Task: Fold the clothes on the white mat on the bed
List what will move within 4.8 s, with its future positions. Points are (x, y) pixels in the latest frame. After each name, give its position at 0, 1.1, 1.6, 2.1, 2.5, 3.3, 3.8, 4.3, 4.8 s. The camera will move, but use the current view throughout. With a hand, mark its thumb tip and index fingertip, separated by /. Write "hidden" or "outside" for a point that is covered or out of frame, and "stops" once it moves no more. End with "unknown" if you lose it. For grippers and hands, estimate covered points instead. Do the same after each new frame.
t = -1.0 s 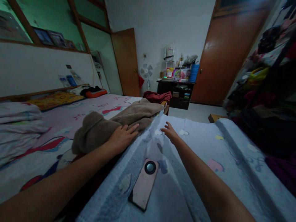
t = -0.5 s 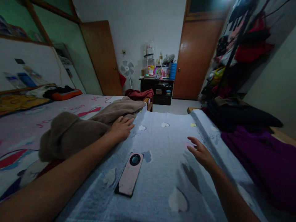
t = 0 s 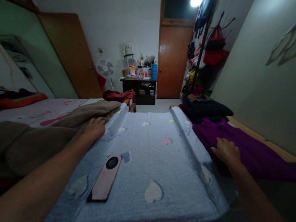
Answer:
purple fleece garment: (240, 150) (224, 156) (234, 157) (245, 150) (196, 118) (159, 147) (152, 155) (166, 149) (156, 147)
right hand: (213, 145)/(217, 140) (229, 149)/(226, 146) unknown

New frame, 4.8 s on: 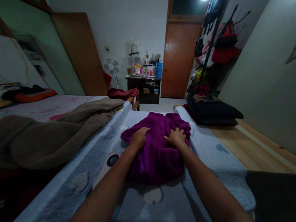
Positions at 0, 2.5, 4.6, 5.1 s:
purple fleece garment: (158, 148) (155, 155) (98, 119) (93, 119)
left hand: (147, 133)/(151, 130) (151, 129)/(150, 119) unknown
right hand: (164, 137)/(171, 132) (157, 121)/(154, 126) (111, 128)/(117, 124) (104, 124)/(103, 123)

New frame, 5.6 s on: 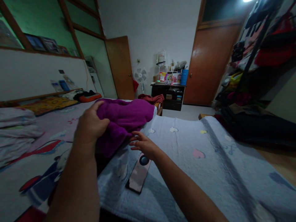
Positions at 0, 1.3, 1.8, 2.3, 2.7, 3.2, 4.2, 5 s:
black jacket with brown collar: (257, 123) (257, 123) (262, 123) (267, 123) (269, 123) (275, 116) (207, 154) (212, 165)
right hand: (133, 145)/(132, 133) (250, 131)/(254, 132) unknown

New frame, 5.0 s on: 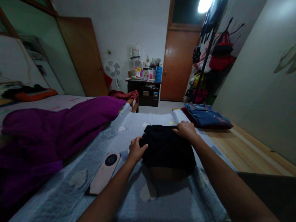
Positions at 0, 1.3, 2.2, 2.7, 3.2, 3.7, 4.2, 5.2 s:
black jacket with brown collar: (167, 150) (155, 151) (143, 156) (145, 151) (148, 150) (150, 164) (150, 167) (148, 159)
left hand: (148, 146)/(145, 140) (150, 125)/(148, 124) unknown
right hand: (172, 130)/(177, 129) (162, 138)/(159, 129) (159, 163)/(155, 153) (159, 162)/(158, 154) (167, 150)/(162, 147) (179, 137)/(176, 136) (149, 136)/(149, 133) (184, 124)/(183, 126)

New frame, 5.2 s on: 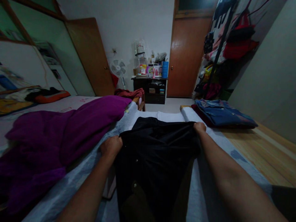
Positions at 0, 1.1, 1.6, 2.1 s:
left hand: (120, 138)/(118, 142) (142, 127)/(142, 127) unknown

